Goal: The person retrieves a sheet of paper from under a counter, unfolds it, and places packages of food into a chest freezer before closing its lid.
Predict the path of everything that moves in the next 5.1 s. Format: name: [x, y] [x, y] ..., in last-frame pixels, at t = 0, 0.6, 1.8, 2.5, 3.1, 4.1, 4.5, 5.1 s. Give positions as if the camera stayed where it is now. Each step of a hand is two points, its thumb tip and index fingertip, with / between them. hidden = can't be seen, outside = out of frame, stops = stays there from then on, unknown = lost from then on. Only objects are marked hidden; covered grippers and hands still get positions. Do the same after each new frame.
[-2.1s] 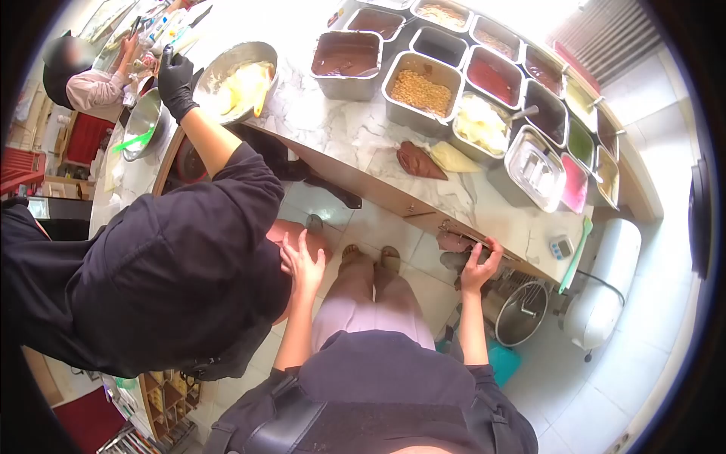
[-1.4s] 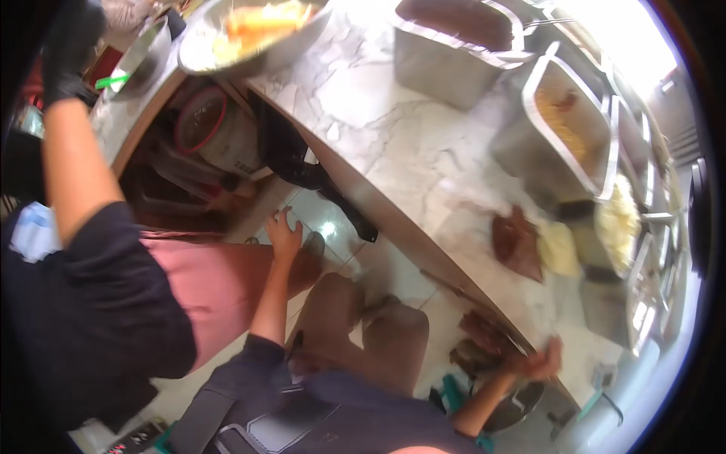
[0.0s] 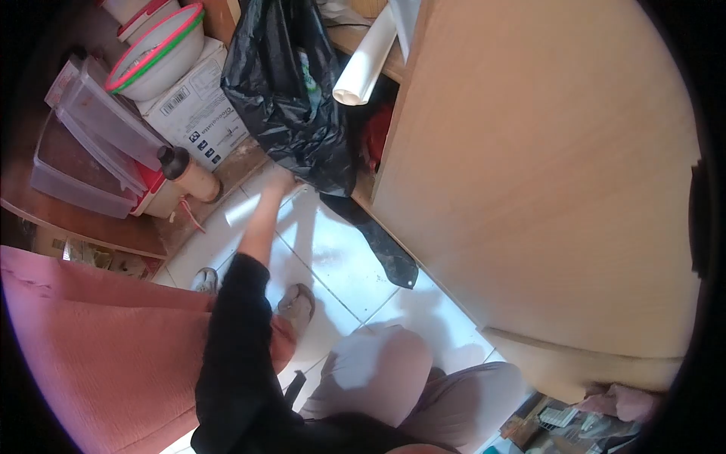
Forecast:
rolled bundle of white paper sheets: [256, 204] [364, 276] [400, 297] [487, 279] [529, 272] [456, 267] [362, 243] [375, 26]
single white parchment sheet: hidden hidden hidden [345, 301] [400, 324] stops
left hand: [305, 169]/[298, 162] [376, 281]/[373, 268] [397, 305]/[392, 297] [326, 305]/[322, 302] [389, 295]/[361, 263] [447, 323]/[453, 280] [387, 286]/[361, 241] outside

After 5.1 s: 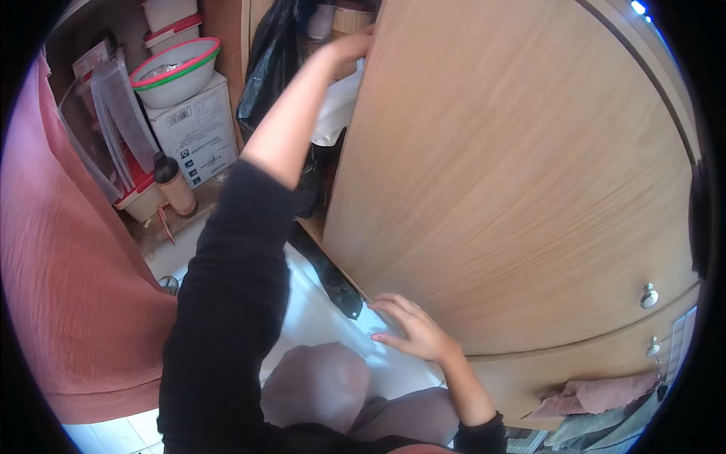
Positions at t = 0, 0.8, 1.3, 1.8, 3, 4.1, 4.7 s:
rolled bundle of white paper sheets: [345, 93] [264, 117] [273, 108] [315, 71] [341, 83] hidden hidden
single white parchment sheet: [335, 331] [335, 331] [335, 331] [335, 331] [335, 331] [353, 289] hidden
left hand: [387, 42]/[386, 36] [208, 197]/[211, 180] [186, 133]/[184, 117] [332, 85]/[301, 67] [334, 65]/[323, 62] [322, 272]/[316, 258] unknown
right hand: [378, 336]/[375, 306] [397, 330]/[395, 310] [400, 327]/[395, 308] [393, 333]/[388, 309] [393, 336]/[392, 315] [379, 294]/[383, 267] [566, 453]/[567, 431]

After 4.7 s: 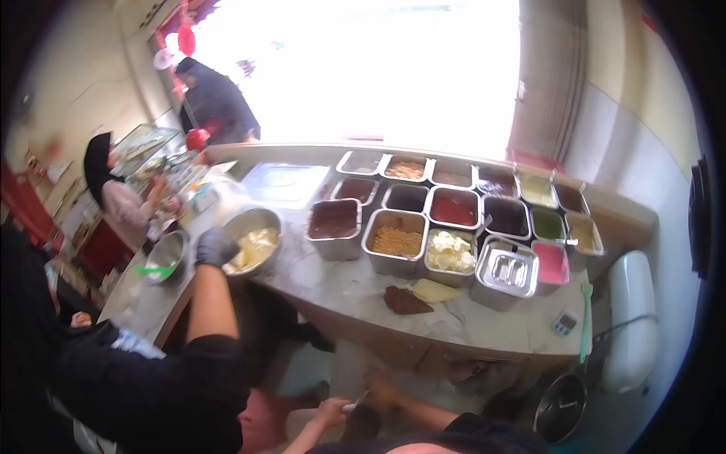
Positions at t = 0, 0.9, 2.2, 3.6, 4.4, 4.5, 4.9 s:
right hand: [370, 395]/[368, 390] outside unknown

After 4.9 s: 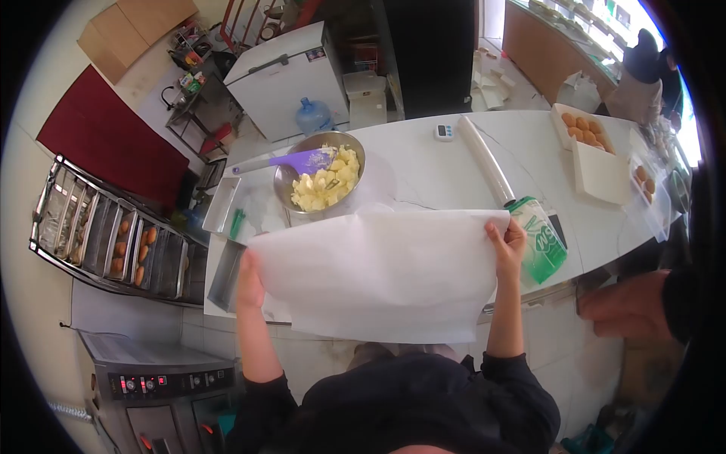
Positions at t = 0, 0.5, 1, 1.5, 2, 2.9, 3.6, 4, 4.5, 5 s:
single white parchment sheet: [380, 275] [401, 257] [396, 294] [398, 270] [377, 265] [367, 280] [354, 282] [347, 267] [346, 277] [336, 287]
left hand: [261, 248]/[267, 236] [315, 246]/[312, 231] [369, 302]/[376, 282] [378, 263]/[381, 272] [371, 320]/[377, 319] [383, 342]/[380, 341] [353, 267]/[351, 248] [342, 253]/[339, 252] [339, 253]/[340, 250] [336, 260]/[337, 258]
right hand: [487, 225]/[489, 221] [498, 235]/[513, 208] [466, 290]/[465, 285] [495, 315]/[511, 300] [453, 327]/[448, 320] [402, 276]/[401, 261] [399, 240]/[399, 234] [397, 231]/[401, 223] [384, 232]/[388, 225] [378, 247]/[383, 237]

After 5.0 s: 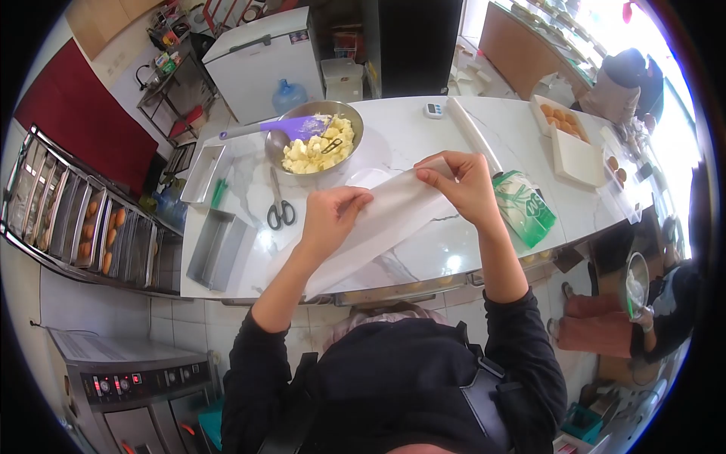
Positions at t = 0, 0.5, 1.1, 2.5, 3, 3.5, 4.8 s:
single white parchment sheet: [369, 227] [352, 199] [334, 209] [415, 209] [423, 220] [420, 225] [333, 261]
left hand: [367, 199]/[366, 198] [273, 168]/[277, 170] [246, 181]/[256, 181] [345, 189]/[345, 189] [359, 192]/[358, 193] [358, 210]/[354, 210] [271, 308]/[280, 308]
right hand: [421, 176]/[422, 169] [445, 201]/[447, 192] [407, 214]/[405, 205] [477, 218]/[476, 221] [474, 238]/[473, 238] [473, 241]/[472, 244] [397, 246]/[395, 236]

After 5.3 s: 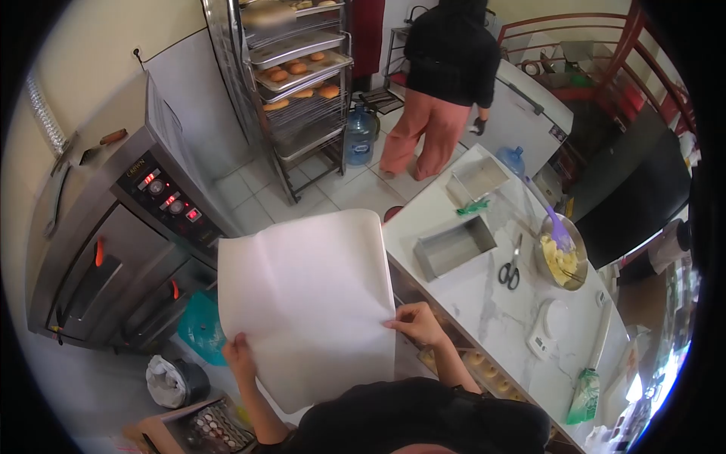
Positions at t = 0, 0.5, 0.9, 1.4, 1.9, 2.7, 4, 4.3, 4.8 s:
single white parchment sheet: [309, 306] [290, 191] [316, 128] [352, 91] [417, 74] [458, 60] [475, 58] [470, 62] [473, 69]
left hand: [242, 331]/[251, 340] [236, 184]/[239, 188] [274, 110]/[274, 117] [343, 65]/[344, 65] [408, 55]/[410, 53] [452, 53]/[453, 52] [464, 52]/[464, 53] [458, 56]/[459, 56] [459, 59]/[461, 60]
right hand: [391, 324]/[394, 326] [335, 240]/[340, 247] [340, 174]/[345, 181] [390, 113]/[392, 113] [453, 90]/[454, 92] [478, 71]/[479, 74] [488, 52]/[492, 55] [491, 52]/[495, 50] [488, 57]/[492, 57]

